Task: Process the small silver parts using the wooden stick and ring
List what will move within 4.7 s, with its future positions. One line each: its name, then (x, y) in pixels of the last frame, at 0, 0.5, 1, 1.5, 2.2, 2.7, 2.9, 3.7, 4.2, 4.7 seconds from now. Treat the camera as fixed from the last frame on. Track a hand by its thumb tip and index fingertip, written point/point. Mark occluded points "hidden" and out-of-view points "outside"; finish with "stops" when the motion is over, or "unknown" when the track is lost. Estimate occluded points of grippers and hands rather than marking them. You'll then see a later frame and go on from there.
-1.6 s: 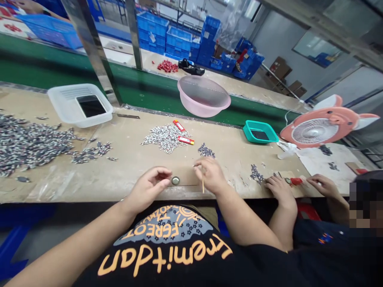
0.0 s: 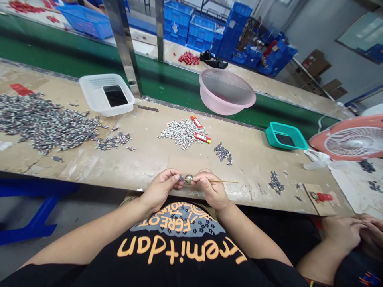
thin wooden stick: (213, 182) (208, 183) (212, 183) (210, 186) (208, 184) (208, 186) (208, 186) (214, 179) (182, 151) (176, 152)
right hand: (201, 178)/(193, 180) (195, 180)/(188, 182) (198, 179)/(192, 182) (198, 182)/(191, 184) (193, 181)/(186, 182) (193, 182)/(187, 184) (193, 181)/(187, 183) (199, 170)/(192, 170) (177, 143)/(179, 144) (174, 145)/(175, 145)

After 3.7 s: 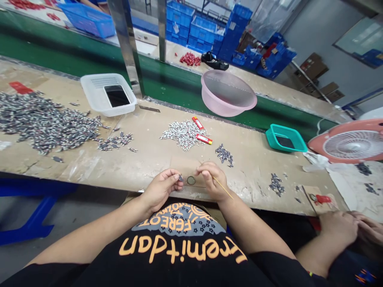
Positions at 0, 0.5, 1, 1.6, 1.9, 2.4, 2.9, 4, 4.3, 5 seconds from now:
thin wooden stick: (217, 181) (183, 152) (177, 154) (188, 173) (187, 173) (187, 172) (189, 179) (192, 180) (190, 186) (189, 186)
small silver-gray part: (180, 179) (180, 179) (178, 178) (170, 168) (170, 169) (172, 173) (173, 174) (176, 177) stops
left hand: (181, 176)/(179, 177) (180, 175)/(180, 177) (177, 175)/(177, 176) (167, 169)/(167, 167) (168, 172)/(169, 169) (170, 175)/(172, 171) (173, 175)/(172, 171) (177, 181)/(178, 176) (174, 174)/(171, 170) (176, 176)/(173, 171)
right hand: (202, 172)/(195, 172) (178, 145)/(180, 145) (175, 146)/(176, 146) (175, 170)/(174, 170) (173, 173)/(175, 171) (173, 175)/(175, 172) (175, 177)/(177, 174) (177, 181)/(180, 176) (174, 183)/(180, 178) (180, 181)/(181, 183)

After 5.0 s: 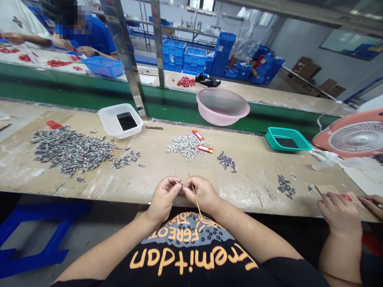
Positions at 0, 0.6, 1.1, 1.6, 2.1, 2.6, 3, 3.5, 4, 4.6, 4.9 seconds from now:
thin wooden stick: (194, 194) (198, 192) (205, 193) (242, 182) (237, 179) (217, 203) (211, 193) (211, 192) (220, 190) (216, 192) (219, 191)
small silver-gray part: (181, 185) (184, 184) (187, 190) hidden hidden hidden hidden hidden hidden hidden hidden
small silver-gray part: hidden hidden hidden hidden hidden (200, 193) (185, 186) stops
left hand: (181, 185)/(178, 181) (181, 184)/(182, 182) (186, 187)/(184, 185) (145, 163)/(145, 159) (188, 190)/(190, 182) (200, 197)/(199, 194) (184, 182)/(183, 184) stops
right hand: (185, 189)/(187, 192) (187, 187)/(190, 187) (194, 185)/(193, 190) (236, 175)/(233, 171) (233, 171)/(230, 171) (202, 195)/(201, 196) (206, 193)/(199, 193) (203, 191)/(199, 194) (208, 187)/(199, 189) (203, 188)/(196, 191) (204, 188)/(200, 191)

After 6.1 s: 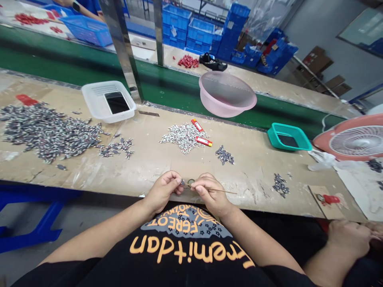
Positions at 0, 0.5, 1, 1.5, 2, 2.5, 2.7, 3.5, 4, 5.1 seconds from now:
thin wooden stick: (212, 189) (210, 191) (194, 161) (194, 161) (198, 187) (195, 196) (194, 195) (200, 193) (199, 193) (227, 169)
small silver-gray part: (183, 183) (182, 182) (180, 182) (179, 183) (176, 179) (179, 184) (180, 185) (181, 183) (180, 184) (143, 158)
left hand: (182, 179)/(181, 182) (182, 179)/(180, 182) (179, 178)/(178, 181) (179, 178)/(178, 181) (176, 175)/(175, 179) (180, 181)/(178, 182) (182, 183)/(178, 182) (178, 185)/(178, 183) (180, 187)/(179, 185) (143, 158)/(143, 155)
right hand: (197, 187)/(191, 188) (195, 189)/(189, 189) (190, 154)/(189, 153) (191, 154)/(191, 154) (186, 178)/(183, 180) (184, 187)/(182, 191) (184, 187)/(183, 191) (184, 185)/(186, 186) (182, 186)/(186, 185) (223, 164)/(225, 164)

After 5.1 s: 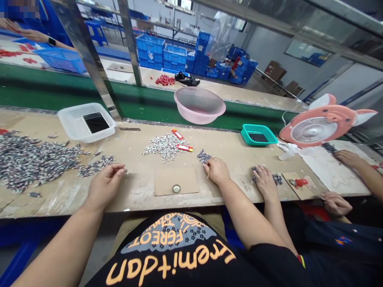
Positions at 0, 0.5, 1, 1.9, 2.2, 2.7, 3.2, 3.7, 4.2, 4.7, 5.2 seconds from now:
thin wooden stick: (209, 170) (207, 170) (204, 176) (194, 190) (193, 189) (196, 188) (194, 192) (194, 188) (194, 189) (194, 190) (192, 193)
left hand: (125, 171)/(126, 168) outside unknown

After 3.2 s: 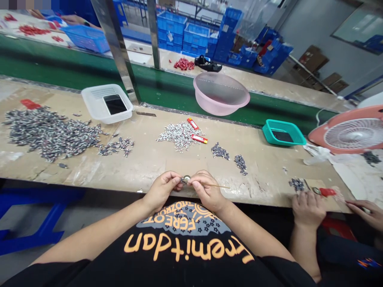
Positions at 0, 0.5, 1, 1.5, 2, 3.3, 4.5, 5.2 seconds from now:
thin wooden stick: (207, 185) (207, 181) (207, 182) (208, 184) (206, 186) (204, 178) (169, 185) (194, 157)
small silver-gray part: (183, 179) (180, 179) (180, 180) (180, 179) (181, 180) (178, 178) (142, 164) (133, 164)
left hand: (181, 178)/(181, 180) (179, 176)/(179, 178) (179, 177)/(179, 179) (179, 177)/(179, 179) (180, 178)/(179, 180) (176, 175)/(176, 176) (139, 162)/(140, 163) (129, 162)/(130, 163)
right hand: (194, 182)/(188, 185) (194, 179)/(192, 183) (194, 180)/(189, 184) (194, 180)/(189, 184) (191, 183)/(186, 185) (194, 168)/(193, 169) (160, 177)/(162, 175) (185, 150)/(181, 150)

